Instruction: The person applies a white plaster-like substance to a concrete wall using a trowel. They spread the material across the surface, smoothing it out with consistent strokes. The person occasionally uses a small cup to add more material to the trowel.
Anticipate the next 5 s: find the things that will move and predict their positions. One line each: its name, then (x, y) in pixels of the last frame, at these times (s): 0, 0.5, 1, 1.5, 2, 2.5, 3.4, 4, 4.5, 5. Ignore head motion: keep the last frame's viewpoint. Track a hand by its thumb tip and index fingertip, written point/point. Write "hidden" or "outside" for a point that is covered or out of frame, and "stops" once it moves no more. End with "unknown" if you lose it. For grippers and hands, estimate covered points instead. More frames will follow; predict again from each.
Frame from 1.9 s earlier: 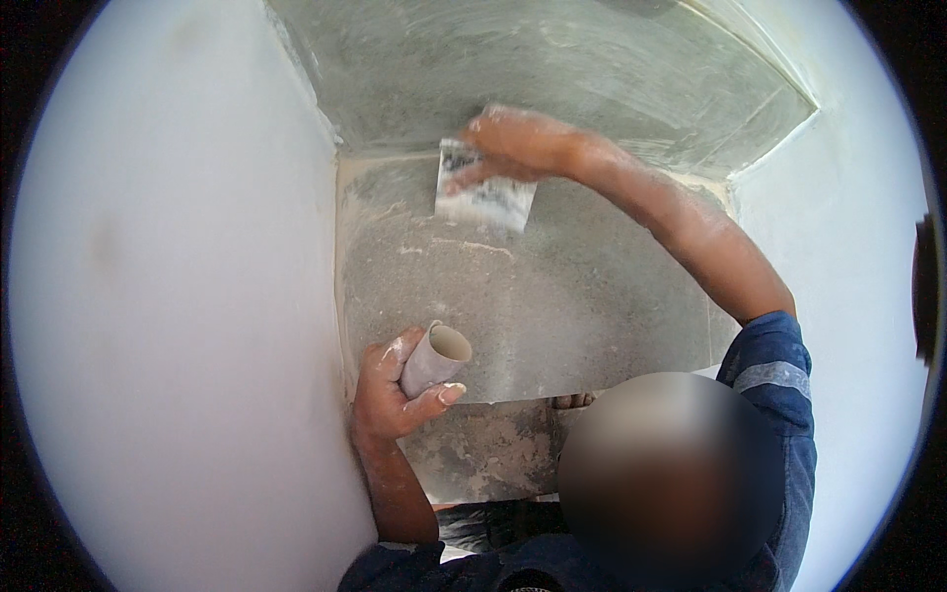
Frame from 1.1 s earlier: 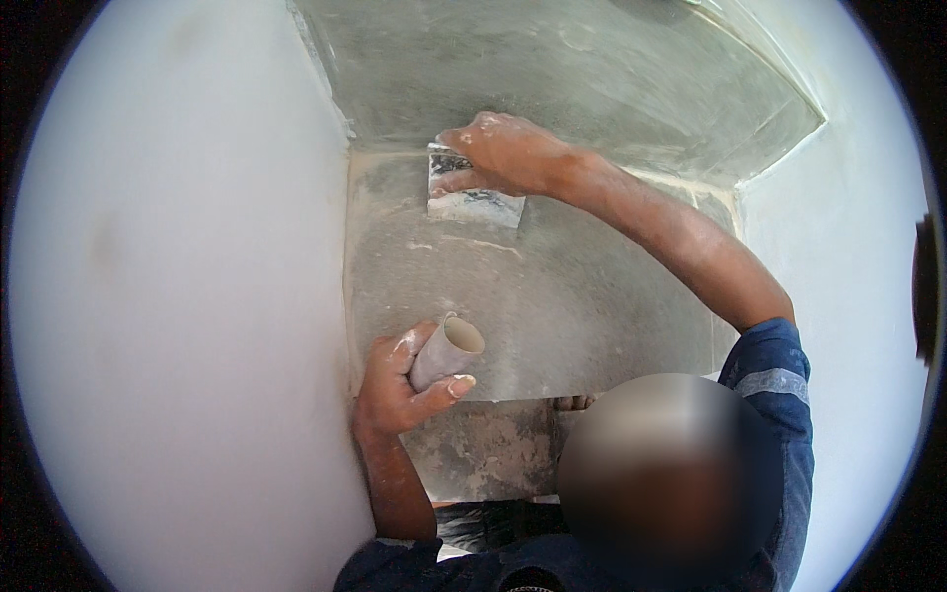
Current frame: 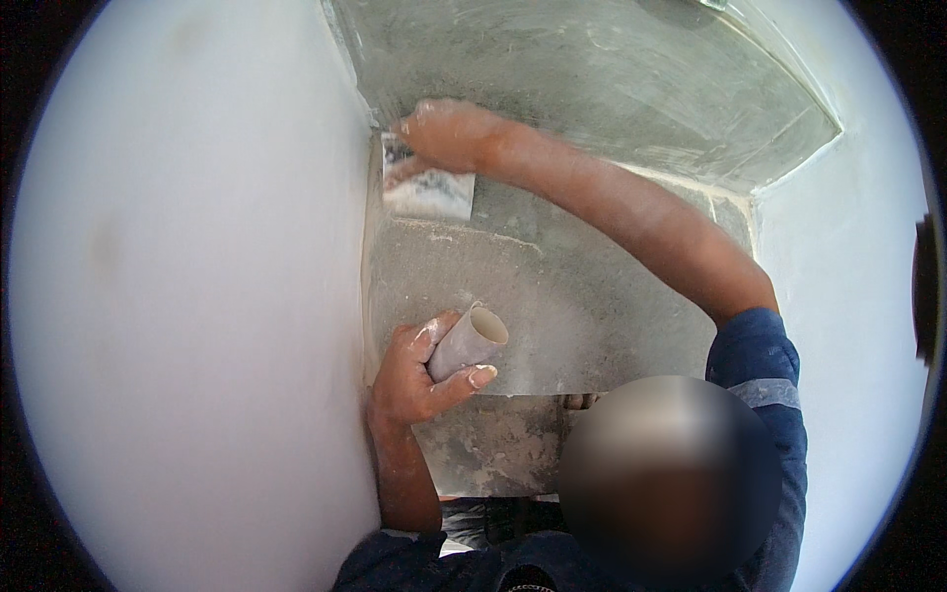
plaster-stained metal scraper blade: (428, 181) (434, 178) (394, 145) (426, 136) (502, 179) (511, 218) (461, 204) (472, 223) (482, 178) (431, 216)
left hand: (490, 372)/(477, 337) (492, 374)/(481, 331) (496, 373)/(484, 329) (494, 374)/(480, 331) (491, 374)/(482, 331) (491, 377)/(479, 334) (494, 379)/(481, 341) (498, 379)/(488, 335) (498, 380)/(487, 334) (493, 402)/(491, 356)
right hand: (395, 189)/(419, 141) (395, 171)/(422, 136) (397, 151)/(412, 137) (436, 140)/(456, 131) (466, 165)/(486, 138) (483, 206)/(498, 166) (427, 198)/(445, 158) (443, 206)/(461, 172) (447, 168)/(472, 143) (397, 206)/(415, 173)

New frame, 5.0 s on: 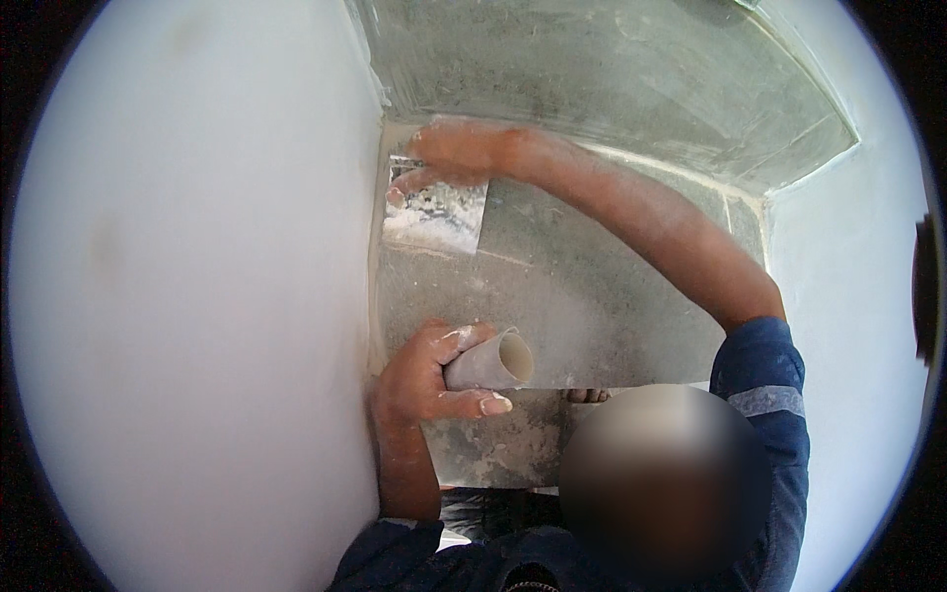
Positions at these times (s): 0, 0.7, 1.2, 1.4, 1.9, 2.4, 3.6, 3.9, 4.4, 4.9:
plaster-stained metal scraper blade: (435, 207) (466, 202) (522, 169) (553, 175) (512, 245) (493, 204) (525, 246) (524, 285) (504, 277) (441, 251)
rolled grey sandpaper tube: (490, 363) (495, 375) (489, 379) (488, 376) (487, 379) (489, 376) (582, 424) stops
left hand: (507, 409)/(503, 358) (500, 418)/(502, 373) (497, 423)/(500, 374) (493, 427)/(497, 372) (495, 422)/(496, 379) (494, 425)/(497, 377) (576, 463)/(583, 407) (574, 465)/(579, 419) (577, 466)/(585, 409) (579, 466)/(584, 418)
right hand: (400, 197)/(418, 161) (428, 199)/(446, 167) (494, 147)/(513, 125) (519, 158)/(540, 143) (493, 209)/(489, 188) (460, 181)/(481, 160) (492, 253)/(495, 206) (492, 259)/(510, 225) (461, 243)/(476, 211) (404, 235)/(415, 196)

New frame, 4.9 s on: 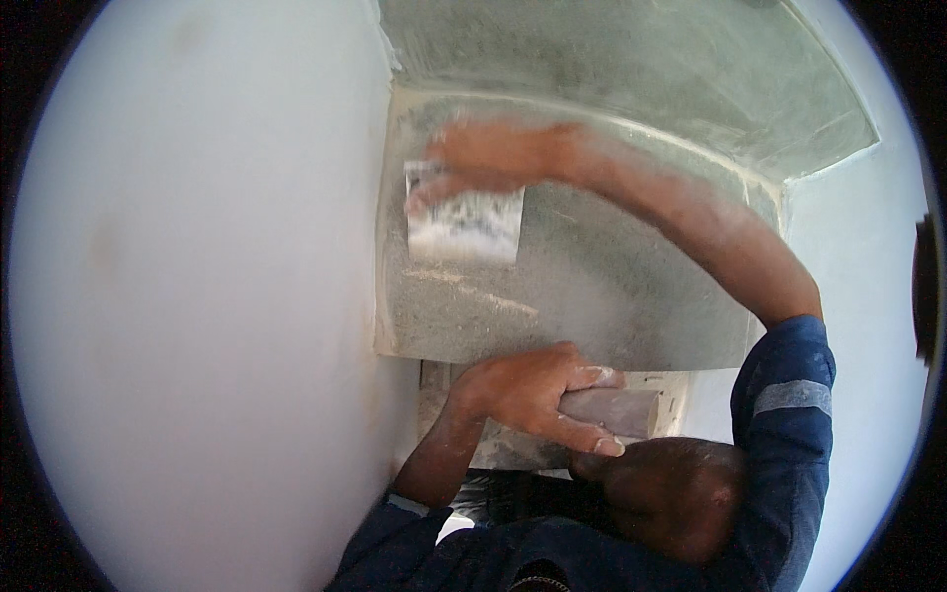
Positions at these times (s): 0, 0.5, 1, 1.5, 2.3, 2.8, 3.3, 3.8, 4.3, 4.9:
plaster-stained metal scraper blade: (463, 216) (463, 167) (449, 240) (449, 216) (448, 263) (442, 237) (450, 284) (436, 320) (439, 323) (445, 326)
rolled grey sandpaper tube: (610, 411) (614, 410) (611, 412) (616, 412) (615, 412) (618, 412) (621, 412) (653, 525) (653, 527) (655, 512)
left hand: (604, 455)/(608, 403) (607, 456)/(610, 402) (606, 457)/(610, 398) (611, 460)/(613, 398) (607, 457)/(611, 398) (612, 462)/(613, 400) (610, 461)/(608, 401) (624, 562)/(622, 504) (628, 562)/(627, 511) (630, 547)/(631, 496)
right hand: (424, 196)/(437, 158) (417, 164)/(445, 143) (397, 218)/(423, 180) (400, 214)/(435, 178) (401, 213)/(430, 178) (390, 234)/(419, 193) (393, 257)/(431, 222) (389, 295)/(406, 245) (393, 313)/(422, 265) (398, 325)/(422, 275)

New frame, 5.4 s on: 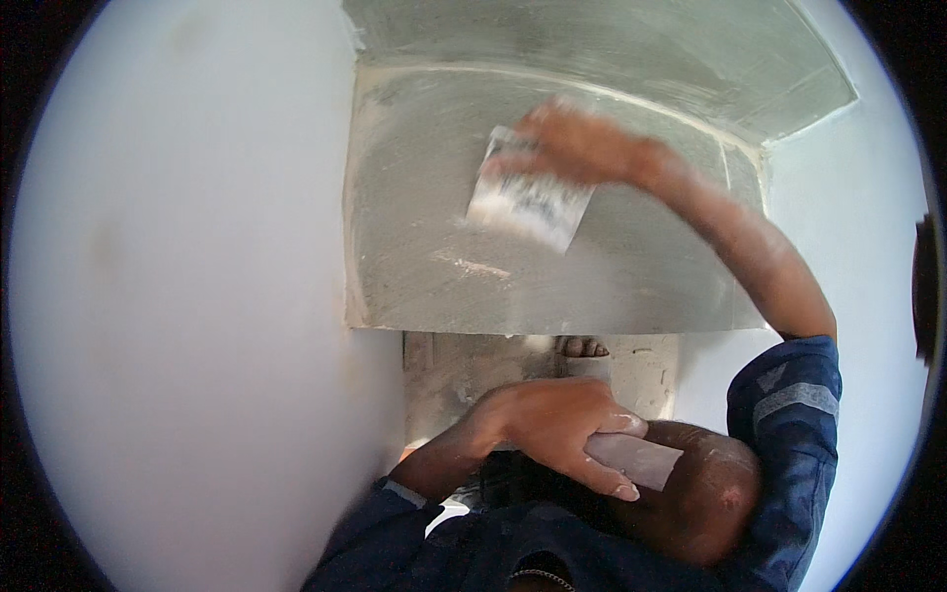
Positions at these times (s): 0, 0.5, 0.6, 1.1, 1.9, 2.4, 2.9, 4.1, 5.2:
plaster-stained metal scraper blade: (531, 194) (475, 243) (465, 265) (512, 169) (520, 324) (733, 215) (704, 259) (712, 176) (501, 224)
rolled grey sandpaper tube: (635, 459) (634, 483) (632, 481) (637, 480) (632, 481) (603, 467) (596, 458) (556, 418) (578, 424)
left hand: (617, 497)/(611, 452) (616, 516)/(611, 469) (617, 518)/(612, 471) (619, 514)/(614, 467) (617, 516)/(619, 467) (609, 509)/(600, 463) (588, 494)/(585, 449) (563, 449)/(555, 421) (590, 434)/(562, 430)
right hand: (483, 185)/(510, 157) (438, 226)/(445, 190) (429, 237)/(440, 195) (459, 177)/(475, 147) (491, 301)/(508, 264) (725, 186)/(729, 194) (700, 224)/(702, 219) (715, 139)/(714, 158) (474, 200)/(477, 164)

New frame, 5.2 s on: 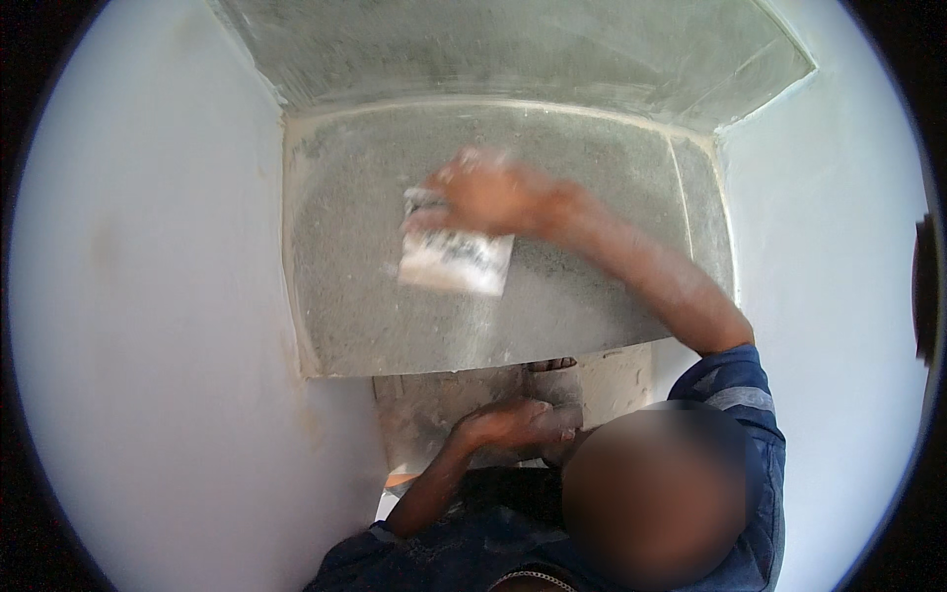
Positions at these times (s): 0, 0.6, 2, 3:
plaster-stained metal scraper blade: (456, 246) (692, 196) (685, 214) (729, 129)
rolled grey sandpaper tube: (558, 422) (554, 406) (552, 405) (548, 400)
left hand: (569, 431)/(545, 429) (566, 423)/(538, 402) (566, 425)/(531, 416) (561, 419)/(522, 411)
right hand: (427, 228)/(429, 190) (687, 157)/(682, 161) (710, 233)/(706, 211) (734, 148)/(735, 145)

